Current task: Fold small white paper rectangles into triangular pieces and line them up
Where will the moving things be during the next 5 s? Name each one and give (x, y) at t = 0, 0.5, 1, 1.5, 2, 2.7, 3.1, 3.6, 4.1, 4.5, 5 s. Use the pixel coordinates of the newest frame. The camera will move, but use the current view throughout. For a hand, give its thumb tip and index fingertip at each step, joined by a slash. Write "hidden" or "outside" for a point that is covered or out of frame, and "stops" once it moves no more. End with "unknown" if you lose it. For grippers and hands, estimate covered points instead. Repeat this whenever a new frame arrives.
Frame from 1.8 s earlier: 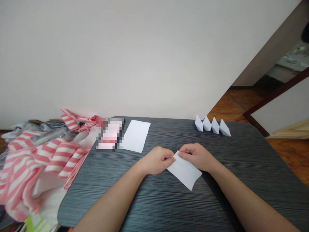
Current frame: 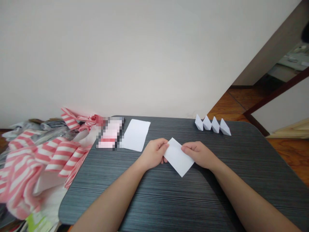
small folded white paper: (179, 157) (178, 155) (173, 151) (174, 141) (175, 147) (179, 155) (179, 157) (176, 148) (176, 150) (175, 149) (174, 148)
left hand: (170, 145)/(172, 150) (168, 144)/(170, 149) (164, 140)/(166, 143) (167, 140)/(168, 138) (171, 146)/(169, 155) (174, 151)/(173, 158) (175, 152)/(175, 158) (172, 144)/(173, 146) (167, 142)/(171, 143) (171, 145)/(171, 140) (172, 145)/(171, 140)
right hand: (181, 149)/(183, 157) (182, 148)/(186, 159) (183, 149)/(186, 159) (185, 142)/(185, 152) (185, 145)/(186, 155) (186, 144)/(191, 154) (187, 141)/(187, 151) (183, 146)/(182, 150) (185, 147)/(179, 147) (185, 146)/(178, 146) (182, 146)/(178, 140)

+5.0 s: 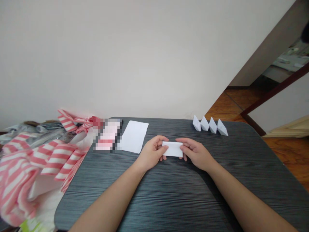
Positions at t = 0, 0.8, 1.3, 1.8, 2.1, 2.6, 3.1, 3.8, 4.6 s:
small folded white paper: (172, 149) (173, 149) (174, 151) (173, 158) (172, 161) (172, 164) (171, 165) (170, 161) (173, 152)
left hand: (170, 147)/(169, 141) (169, 146)/(169, 145) (171, 148)/(171, 148) (172, 150)/(174, 156) (174, 152)/(176, 157) (174, 152)/(175, 158) (174, 152)/(174, 157) (173, 148)/(171, 157) (169, 146)/(171, 153)
right hand: (180, 147)/(176, 141) (181, 146)/(181, 151) (181, 147)/(184, 154) (178, 152)/(180, 159) (177, 155)/(179, 160) (175, 156)/(177, 162) (176, 156)/(178, 163) (176, 155)/(177, 160) (181, 148)/(182, 152)

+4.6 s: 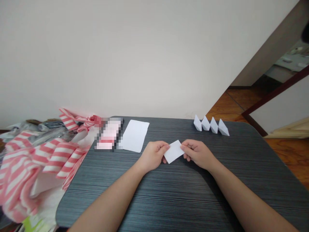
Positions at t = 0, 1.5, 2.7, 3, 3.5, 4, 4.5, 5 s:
left hand: (170, 146)/(172, 153) (167, 140)/(169, 144) (170, 144)/(169, 148) (171, 147)/(172, 147) (176, 154)/(173, 149) (173, 150)/(172, 149) stops

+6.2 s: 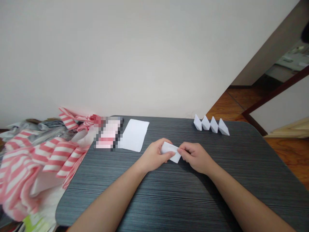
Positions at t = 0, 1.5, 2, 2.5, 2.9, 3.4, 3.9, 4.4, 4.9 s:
left hand: (175, 153)/(173, 147) (172, 149)/(170, 145) (173, 151)/(171, 146) (173, 151)/(171, 148) (169, 148)/(169, 135) (172, 152)/(178, 148) (170, 147)/(172, 150) stops
right hand: (179, 151)/(181, 157) (180, 148)/(184, 156) (179, 150)/(183, 157) (178, 151)/(182, 158) (181, 146)/(186, 156) (181, 148)/(185, 157) (179, 149)/(183, 156) (179, 149)/(179, 152) (182, 150)/(174, 144)

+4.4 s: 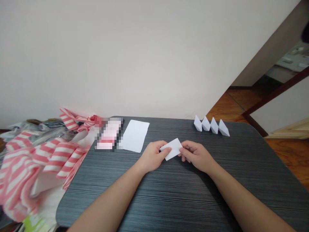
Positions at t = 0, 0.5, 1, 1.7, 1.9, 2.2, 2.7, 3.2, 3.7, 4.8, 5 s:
left hand: (171, 148)/(171, 153) (170, 147)/(171, 152) (170, 149)/(171, 154) (171, 150)/(171, 156) (171, 151)/(170, 156) (169, 149)/(171, 152) (171, 149)/(172, 151) (171, 148)/(172, 150) (172, 150)/(174, 152) (174, 150)/(178, 154) (174, 150)/(177, 154)
right hand: (180, 150)/(179, 153) (182, 150)/(175, 145) (181, 151)/(174, 144) (180, 151)/(175, 150) (179, 150)/(175, 150) (180, 154)/(172, 148) (180, 156)/(171, 150) (181, 148)/(180, 157) (182, 149)/(176, 148) stops

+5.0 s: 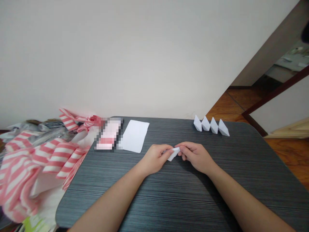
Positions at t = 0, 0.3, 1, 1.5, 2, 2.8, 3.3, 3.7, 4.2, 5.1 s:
left hand: (174, 150)/(177, 155) (174, 149)/(176, 156) (174, 151)/(176, 157) (172, 151)/(174, 159) (171, 150)/(173, 158) (172, 150)/(175, 158) (172, 150)/(175, 158) (173, 151)/(175, 158) (174, 152)/(175, 159) (173, 150)/(172, 159)
right hand: (181, 147)/(175, 148) (181, 148)/(175, 149) (180, 148)/(176, 154) (179, 151)/(176, 158) (181, 147)/(179, 155) (179, 150)/(177, 156) (179, 150)/(175, 153) (179, 150)/(175, 154) (180, 151)/(178, 158) (180, 150)/(181, 157)

